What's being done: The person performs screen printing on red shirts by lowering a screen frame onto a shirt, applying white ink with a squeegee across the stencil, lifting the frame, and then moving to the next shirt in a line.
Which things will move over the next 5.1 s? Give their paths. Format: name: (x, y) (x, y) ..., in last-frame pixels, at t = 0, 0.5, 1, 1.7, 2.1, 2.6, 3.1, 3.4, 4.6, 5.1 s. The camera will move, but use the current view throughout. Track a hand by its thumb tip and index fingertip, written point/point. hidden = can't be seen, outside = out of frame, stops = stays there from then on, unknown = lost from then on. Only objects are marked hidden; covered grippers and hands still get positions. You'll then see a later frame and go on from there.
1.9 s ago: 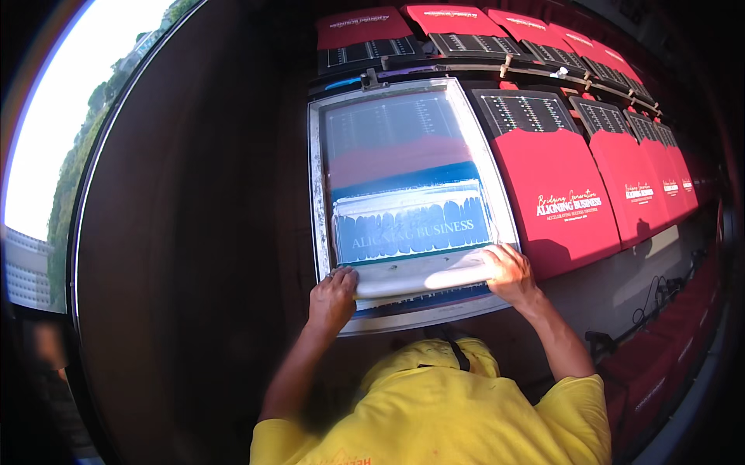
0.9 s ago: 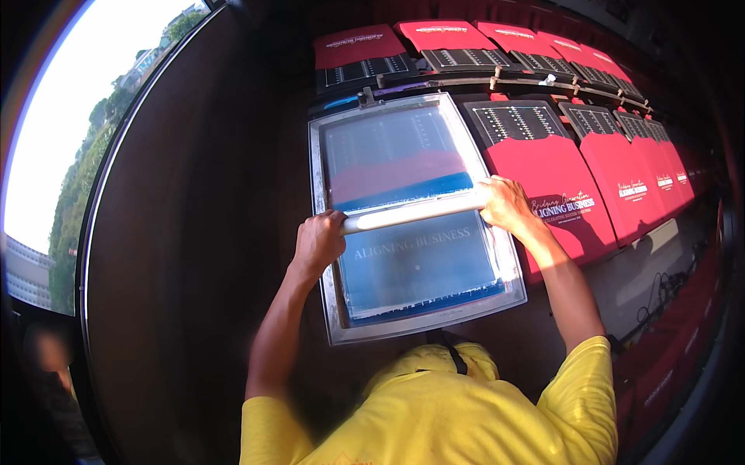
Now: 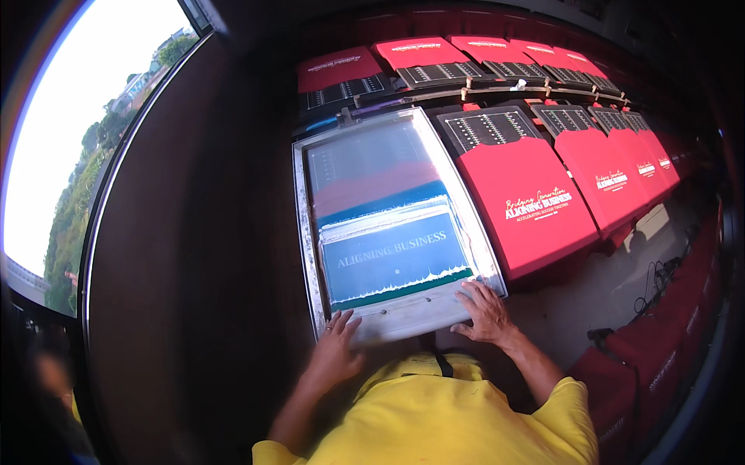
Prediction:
aluminium screen printing frame with blue stencil: (384, 217) (389, 224) (386, 216) (383, 212) (424, 208) (564, 281) (593, 330) (622, 337) outside outside
metal squeegee with green blade: (407, 312) (423, 307) stops
left hand: (351, 349)/(361, 320) (543, 451)/(591, 425) (298, 288)/(294, 276) (305, 308)/(312, 316) (328, 293)/(327, 294) (473, 296)/(468, 288) (521, 304)/(517, 293) (550, 287)/(545, 278) (573, 413)/(570, 412) (547, 445)/(544, 441)
right hand: (451, 328)/(462, 293) (485, 282)/(487, 269) (495, 271)/(494, 261) (489, 261)/(491, 253) (529, 279)/(527, 274) (586, 410)/(588, 403) (558, 457)/(561, 453) (559, 454)/(562, 451) outside outside

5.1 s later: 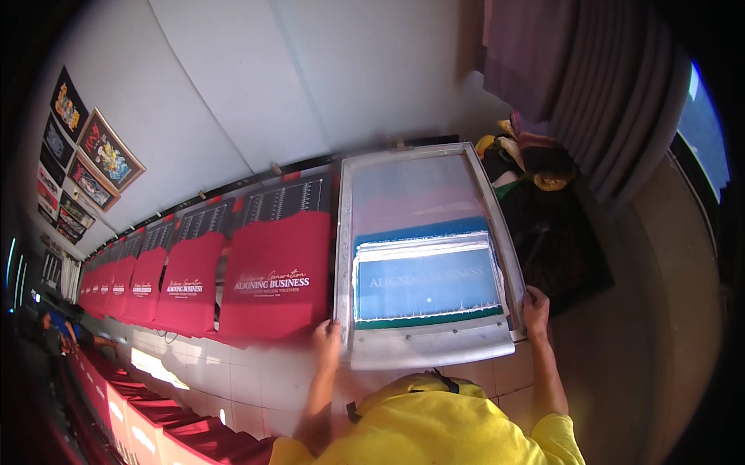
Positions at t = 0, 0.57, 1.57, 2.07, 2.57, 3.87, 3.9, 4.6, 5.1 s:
metal squeegee with green blade: (431, 343) (431, 343) (431, 343) (431, 343) (431, 343) (428, 339) (428, 340) (419, 309) (421, 256)
left hand: (336, 321)/(338, 322) (336, 318)/(339, 319) (331, 322)/(331, 327) (329, 320)/(328, 321) (317, 323)/(317, 327) (349, 354)/(356, 365) (360, 362)/(366, 373) (430, 354)/(438, 366) (429, 357)/(436, 372)
right hand: (528, 295)/(526, 289) (527, 291)/(525, 284) (522, 293)/(520, 288) (518, 291)/(518, 286) (510, 291)/(510, 285) (468, 356)/(458, 336) (469, 356)/(457, 336) (456, 311)/(450, 303) (449, 264)/(446, 259)

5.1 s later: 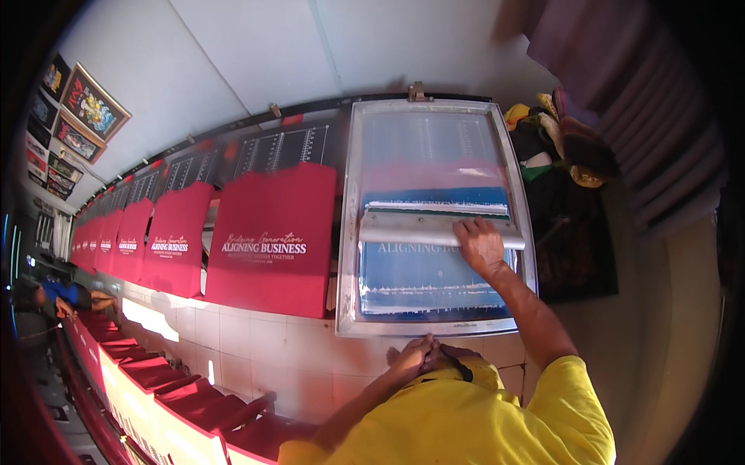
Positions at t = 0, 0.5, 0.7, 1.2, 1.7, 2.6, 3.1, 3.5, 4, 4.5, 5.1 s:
metal squeegee with green blade: (440, 229) (440, 241) (443, 302) (448, 290) (442, 300) (438, 296) (439, 242) (440, 255) (438, 264) (442, 249) (437, 315)
left hand: (431, 333)/(437, 348) (432, 330)/(436, 344) (433, 332)/(434, 344) (432, 328)/(432, 342) (431, 329)/(434, 344) (370, 305)/(380, 286) (369, 248)/(379, 237) (366, 258)/(377, 244) (368, 267)/(378, 258) (367, 250)/(376, 241) (374, 335)/(382, 310)
right hand: (464, 236)/(462, 231) (469, 249)/(466, 237) (471, 303)/(468, 293) (477, 298)/(475, 289) (472, 308)/(467, 298) (510, 306)/(506, 290) (506, 250)/(502, 244) (511, 261)/(507, 252) (507, 269)/(504, 262) (516, 260)/(513, 252) (485, 342)/(499, 309)

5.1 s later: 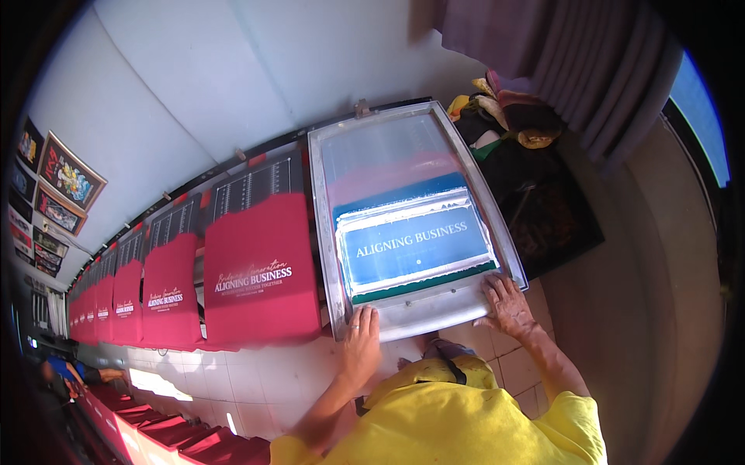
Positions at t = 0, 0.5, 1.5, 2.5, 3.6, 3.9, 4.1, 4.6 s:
aluminium screen printing frame with blue stencil: (404, 212) (403, 209) (333, 223) (262, 246) stops
metal squeegee with green blade: (428, 305) (428, 321) (428, 321) (428, 321) (267, 337) (266, 324) (265, 335) (260, 270)
left hand: (373, 337)/(374, 312) (330, 309)/(327, 303) (261, 316)/(263, 315) (207, 318)/(211, 321) (220, 361)/(221, 343) (218, 338)/(221, 323) (219, 343)/(221, 329) (213, 282)/(216, 274)
right hand: (482, 319)/(485, 284) (516, 250)/(514, 249) (469, 265)/(469, 276) (360, 282)/(365, 286) (323, 353)/(302, 324) (317, 327)/(307, 315) (319, 340)/(306, 323) (306, 265)/(301, 260)

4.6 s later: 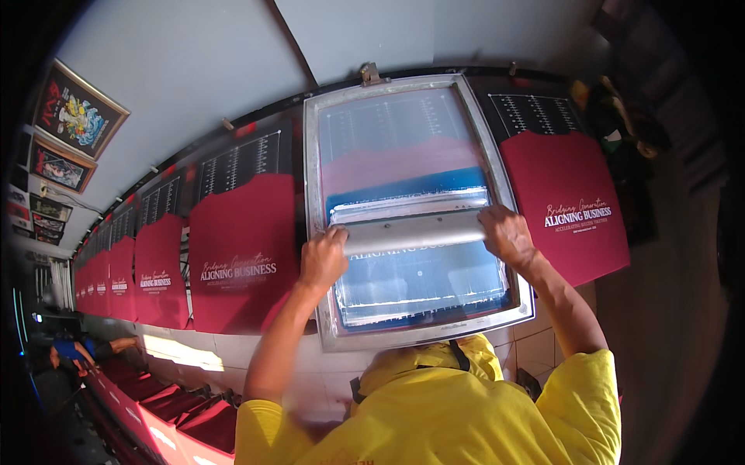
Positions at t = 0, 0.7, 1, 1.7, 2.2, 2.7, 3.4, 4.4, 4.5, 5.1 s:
aluminium screen printing frame with blue stencil: (409, 205) (409, 205) (409, 205) (409, 205) (409, 205) (410, 202) (404, 203) (391, 205) stops
metal squeegee with green blade: (413, 231) (420, 302) (413, 238) (420, 311) (417, 315) (421, 319) stops
left hand: (336, 248)/(343, 237) (342, 317)/(351, 300) (336, 252)/(343, 242) (346, 338)/(353, 318) (356, 355)/(354, 325) (303, 307)/(304, 308) (296, 304)/(302, 304) (309, 308)/(316, 316) (309, 307)/(316, 317) (308, 299)/(311, 301)
right hand: (491, 231)/(488, 225) (499, 293)/(494, 278) (491, 231)/(486, 224) (494, 315)/(494, 302) (480, 331)/(491, 301) (516, 270)/(519, 256) (516, 264)/(516, 256) (510, 251)/(507, 240) stops

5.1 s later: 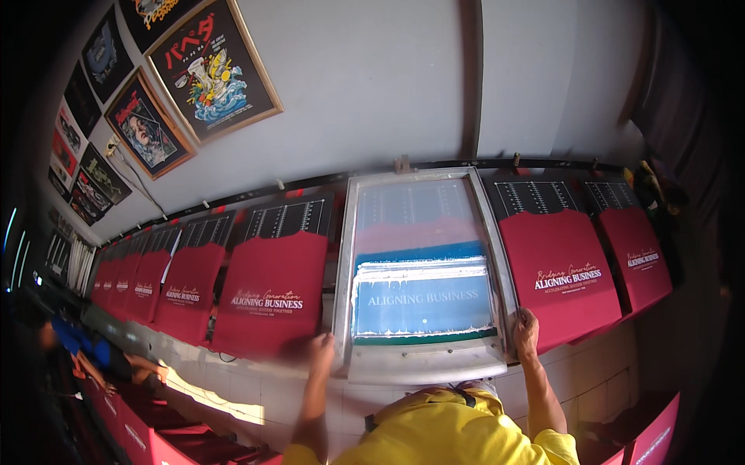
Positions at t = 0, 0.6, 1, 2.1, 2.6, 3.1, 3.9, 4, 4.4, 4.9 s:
metal squeegee with green blade: (426, 359) (426, 359) (426, 359) (425, 358) (424, 338) (426, 317) (423, 354) (422, 335) (421, 279) (422, 358)
left hand: (330, 334)/(332, 338) (331, 335)/(330, 342) (327, 336)/(328, 346) (361, 383)/(368, 361) (356, 347)/(364, 333) (360, 322)/(367, 314) (358, 353)/(365, 344) (359, 338)/(366, 329) (357, 288)/(366, 280) (364, 364)/(369, 351)
right hand: (520, 317)/(518, 308) (515, 316)/(515, 310) (507, 317)/(508, 312) (490, 371)/(480, 347) (493, 336)/(490, 326) (491, 318)/(487, 309) (492, 349)/(489, 337) (491, 333)/(487, 323) (488, 278)/(486, 277) (491, 366)/(488, 347)

